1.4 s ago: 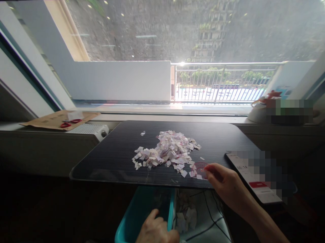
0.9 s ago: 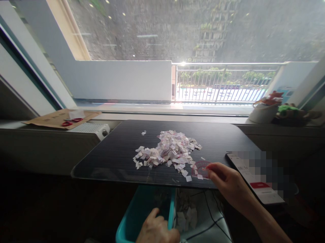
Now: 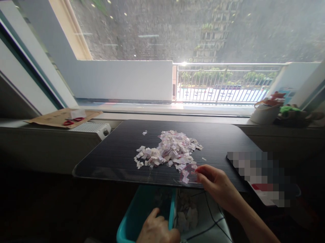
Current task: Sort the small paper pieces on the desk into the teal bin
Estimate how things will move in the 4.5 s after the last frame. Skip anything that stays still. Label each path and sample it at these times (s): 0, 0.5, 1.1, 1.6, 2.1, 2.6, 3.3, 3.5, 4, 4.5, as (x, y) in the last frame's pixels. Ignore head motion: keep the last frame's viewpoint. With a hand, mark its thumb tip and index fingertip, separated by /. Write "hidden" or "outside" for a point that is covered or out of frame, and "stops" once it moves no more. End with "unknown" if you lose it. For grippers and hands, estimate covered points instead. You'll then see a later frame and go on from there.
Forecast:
pink transparent protractor: (190, 174) (202, 171) (199, 176) (200, 175) (202, 176) (209, 172) (211, 175) (213, 183) (208, 178) (209, 177)
left hand: (177, 236)/(166, 240) (175, 237)/(167, 240) (174, 237)/(167, 239) (179, 237)/(169, 242) (182, 236)/outside (177, 239)/(170, 242) (184, 239)/(169, 242) (185, 240)/(168, 242) (183, 237)/(169, 242) (183, 241)/outside
right hand: (197, 173)/(194, 176) (208, 173)/(205, 174) (206, 176)/(203, 177) (206, 174)/(204, 176) (210, 177)/(207, 177) (216, 175)/(213, 174) (220, 178)/(217, 179) (222, 184)/(218, 184) (217, 181)/(214, 182) (217, 179)/(213, 178)

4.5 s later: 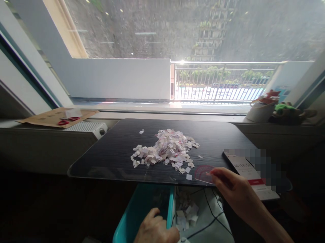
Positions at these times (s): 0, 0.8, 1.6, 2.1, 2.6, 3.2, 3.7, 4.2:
pink transparent protractor: (205, 174) (207, 166) hidden hidden (203, 167) (206, 168) (203, 167) (208, 168)
teal plastic bin: (144, 216) (145, 216) (144, 216) (144, 217) (145, 216) (144, 216) (143, 217) (154, 215)
left hand: (180, 237)/(166, 240) (175, 232)/(169, 239) (175, 236)/(167, 239) (174, 236)/(168, 238) (173, 236)/(169, 237) (172, 236)/(168, 237) (170, 236)/(166, 238) (183, 235)/(177, 241)
right hand: (212, 176)/(209, 175) (215, 164)/(214, 155) (198, 168)/(198, 173) (199, 169)/(200, 173) (210, 175)/(201, 178) (212, 182)/(197, 175) (211, 178)/(196, 176) (214, 173)/(209, 165)

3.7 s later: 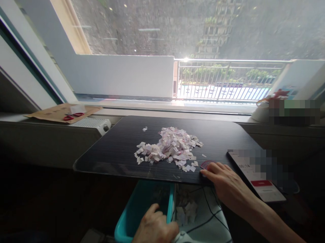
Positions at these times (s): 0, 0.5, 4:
pink transparent protractor: (207, 166) (211, 168) (202, 175)
teal plastic bin: (145, 213) (157, 212) (140, 214)
left hand: (172, 233)/(168, 235) (185, 233)/(178, 239) (165, 231)/(165, 236)
right hand: (215, 178)/(199, 175) (217, 173)/(212, 165) (208, 176)/(198, 176)

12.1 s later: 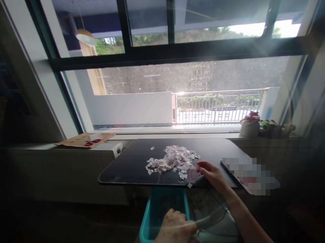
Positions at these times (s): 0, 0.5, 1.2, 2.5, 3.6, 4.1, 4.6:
pink transparent protractor: (193, 175) (193, 175) (191, 167) (190, 167) (192, 167) (189, 167) (189, 167)
left hand: (194, 242)/(193, 235) outside/(184, 207) (141, 162)/(141, 163) stops

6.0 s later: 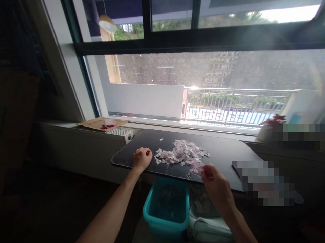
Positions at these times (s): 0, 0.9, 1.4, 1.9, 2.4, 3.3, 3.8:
pink transparent protractor: (197, 169) (193, 176) (203, 168) (210, 174) (209, 173) (210, 162) (203, 161)
right hand: (204, 172)/(203, 170) (199, 179)/(197, 176) (212, 170)/(210, 168) (216, 173)/(216, 170) (215, 173)/(214, 169) (217, 163)/(217, 160) (208, 160)/(208, 157)

